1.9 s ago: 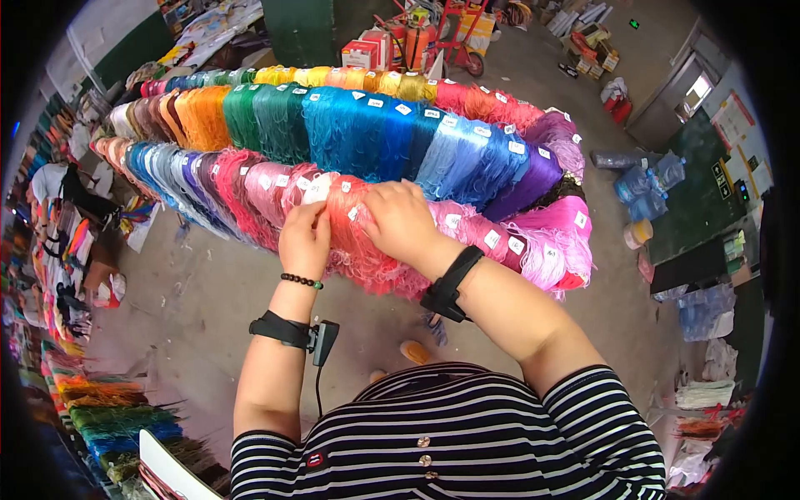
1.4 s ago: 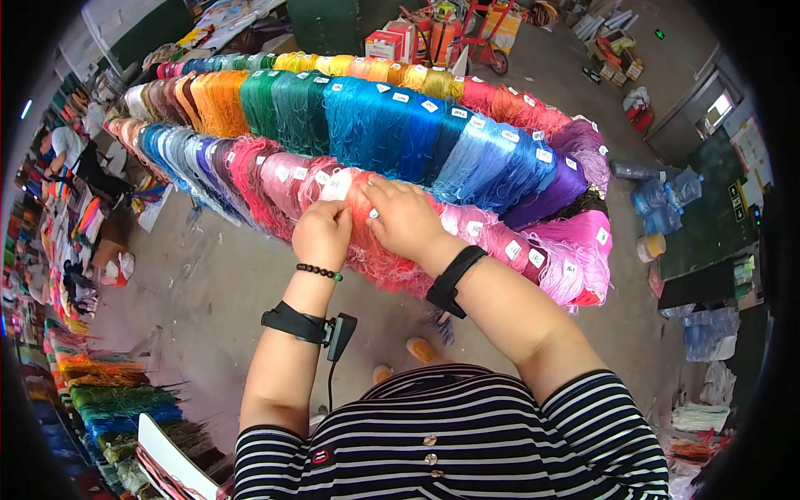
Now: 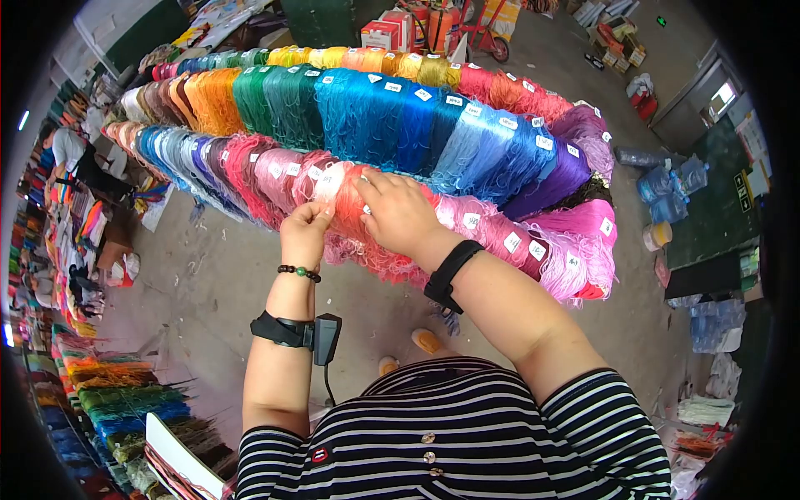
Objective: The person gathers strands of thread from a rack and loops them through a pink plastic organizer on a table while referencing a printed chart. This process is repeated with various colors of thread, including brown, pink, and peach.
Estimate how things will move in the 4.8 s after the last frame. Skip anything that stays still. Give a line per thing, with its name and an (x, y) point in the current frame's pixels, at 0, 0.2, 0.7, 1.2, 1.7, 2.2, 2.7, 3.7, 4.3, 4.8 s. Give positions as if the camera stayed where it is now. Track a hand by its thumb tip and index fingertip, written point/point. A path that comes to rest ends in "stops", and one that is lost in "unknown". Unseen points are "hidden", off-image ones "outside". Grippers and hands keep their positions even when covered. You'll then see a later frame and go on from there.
coral thread strands: (335, 206) (327, 213) (315, 322) (347, 499) outside outside outside (172, 472) (217, 486) (214, 484)
left hand: (330, 207)/(331, 209) (316, 205)/(321, 207) (280, 394)/(286, 403) outside outside outside outside outside outside outside
right hand: (369, 214)/(359, 178) (368, 214)/(359, 178) (356, 218)/(351, 177) (273, 445)/(257, 435) outside outside unknown

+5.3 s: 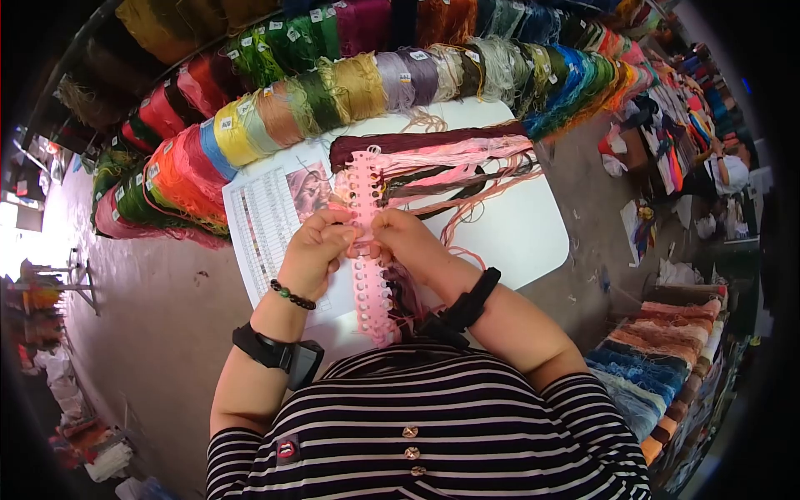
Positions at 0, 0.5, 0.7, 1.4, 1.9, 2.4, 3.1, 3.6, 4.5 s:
coral thread strands: (365, 237) (322, 237) (251, 236) (259, 236) stops
pink plastic thread organizer: (368, 245) (366, 246) (366, 247) (377, 242) (382, 239) (385, 236) (386, 234) (381, 238) (372, 245)
left hand: (346, 238)/(347, 217) (267, 223)/(278, 219) (149, 240)/(155, 228) (276, 335)/(264, 313) (278, 335)/(263, 311) (269, 319)/(251, 297) (269, 321)/(257, 294) (271, 319)/(256, 294) (253, 315)/(232, 296)
right hand: (373, 230)/(371, 231) (370, 237)/(370, 231) (374, 237)/(371, 231) (388, 289)/(393, 241) stops

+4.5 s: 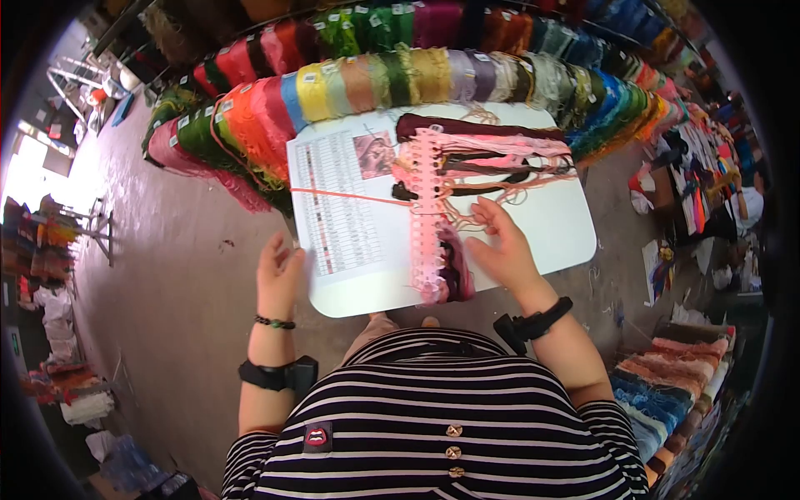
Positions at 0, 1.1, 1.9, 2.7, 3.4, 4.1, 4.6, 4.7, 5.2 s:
pale pink thread strands: hidden hidden hidden hidden outside outside outside outside (612, 467)
left hand: (299, 252)/(280, 234) (540, 362)/(548, 331) outside outside outside outside outside outside outside/(570, 494)
right hand: (469, 239)/(479, 203) (477, 479)/(486, 476) outside outside unknown

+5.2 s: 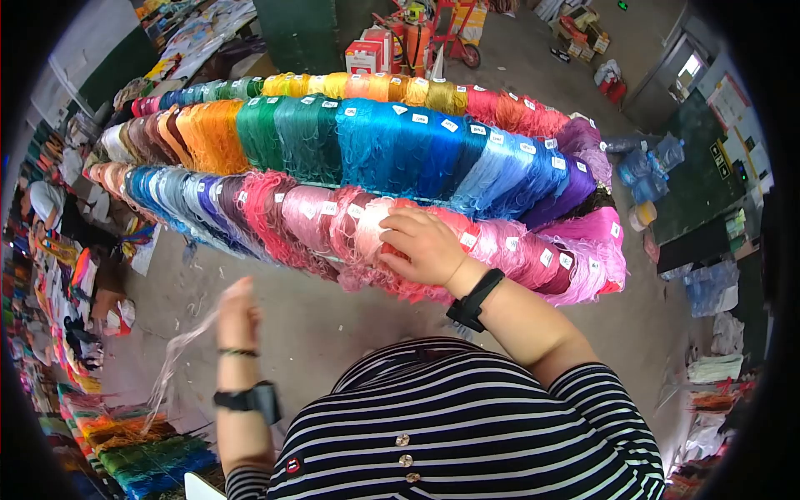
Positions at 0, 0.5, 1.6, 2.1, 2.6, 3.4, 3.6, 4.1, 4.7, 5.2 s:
pale pink thread strands: (181, 344) (348, 243) (338, 246) (346, 239) (345, 236) (195, 348) (204, 354) (349, 233) stops
left hand: (244, 283)/(248, 278) (360, 242)/(360, 241) (350, 247)/(353, 248) (360, 235)/(355, 233) (353, 239)/(356, 240) (130, 362)/(136, 364) (256, 276)/(263, 276) (365, 233)/(358, 240) (355, 237)/(354, 242) (358, 235)/(352, 246)

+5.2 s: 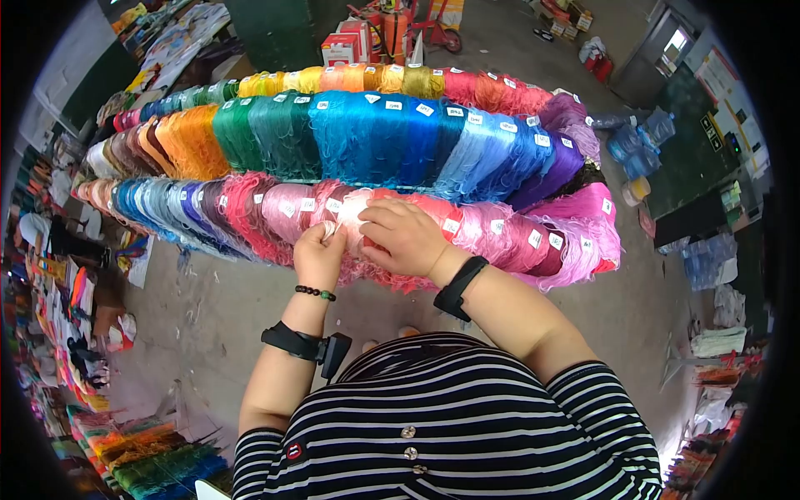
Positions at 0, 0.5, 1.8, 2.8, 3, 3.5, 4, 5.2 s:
pale pink thread strands: (329, 230) (320, 231) (265, 499) outside outside outside outside outside
left hand: (339, 230)/(334, 240) (329, 232)/(332, 233) outside/(250, 483) outside/(306, 497) outside/(309, 495) outside outside outside
right hand: (370, 248)/(366, 230) (371, 249)/(367, 231) (276, 493)/(265, 485) unknown

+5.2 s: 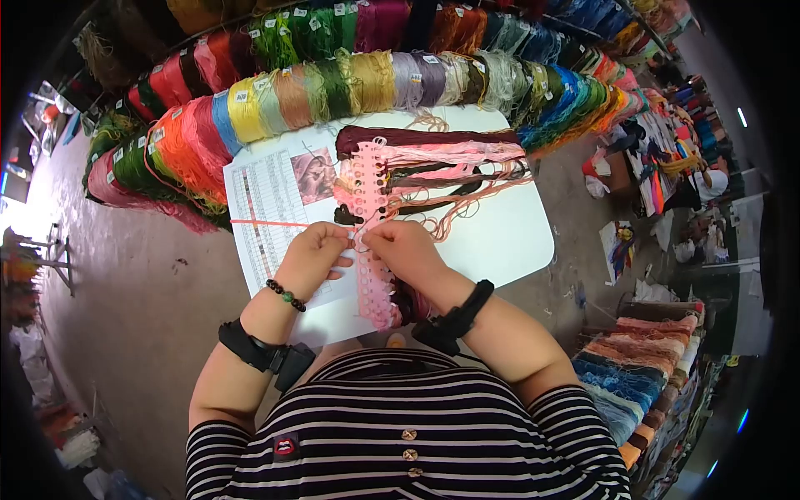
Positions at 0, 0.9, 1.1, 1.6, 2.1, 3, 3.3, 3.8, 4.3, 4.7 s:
pale pink thread strands: (361, 232) (384, 245) (363, 241) (361, 230) (358, 231) (335, 231) (351, 239) (376, 254) (337, 250) (274, 252)
pink plastic thread organizer: (371, 232) (374, 236) (372, 236) (377, 234) (375, 235) (371, 237) (370, 238) (374, 237) (389, 237) (393, 239)
left hand: (342, 240)/(346, 237) (353, 196)/(356, 183) (344, 236)/(347, 236) (361, 244)/(356, 224) (357, 243)/(351, 221) (320, 237)/(316, 223) (335, 228)/(335, 215) (368, 260)/(372, 223) (315, 247)/(313, 225) (175, 238)/(190, 236)
right hand: (367, 239)/(370, 245) (385, 256)/(386, 258) (371, 241)/(369, 250) (371, 231)/(379, 243) (367, 240)/(374, 240) (367, 243)/(377, 242) (376, 239)/(379, 240) (385, 239)/(384, 247) (401, 244)/(398, 252) (407, 244)/(413, 257)

